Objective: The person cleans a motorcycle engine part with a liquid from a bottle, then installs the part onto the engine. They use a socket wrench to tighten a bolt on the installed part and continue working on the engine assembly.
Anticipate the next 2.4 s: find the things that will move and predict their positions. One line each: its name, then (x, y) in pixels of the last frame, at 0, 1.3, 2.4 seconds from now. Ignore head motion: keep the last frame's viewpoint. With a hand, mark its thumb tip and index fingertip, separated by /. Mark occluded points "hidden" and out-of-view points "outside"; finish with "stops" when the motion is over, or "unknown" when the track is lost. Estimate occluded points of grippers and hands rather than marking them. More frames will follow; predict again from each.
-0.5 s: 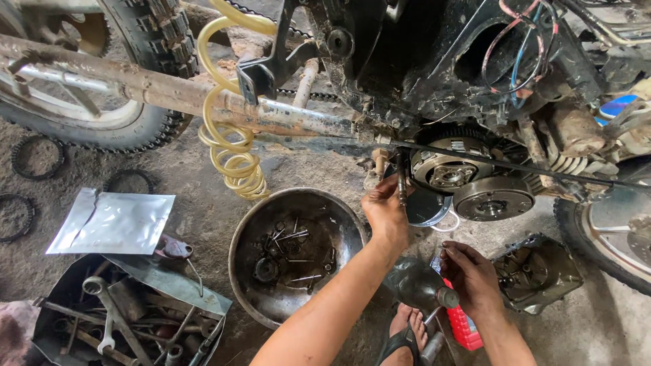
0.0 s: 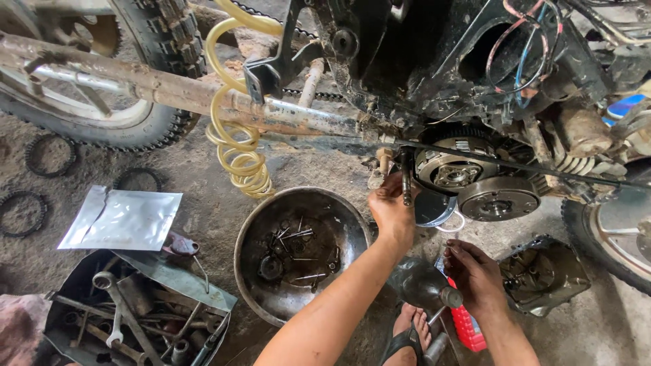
left hand: (417, 188)/(411, 176) (432, 206)/(428, 202) (427, 185)/(428, 190)
right hand: (457, 250)/(453, 244) (455, 207)/(461, 198) (454, 201)/(467, 194)

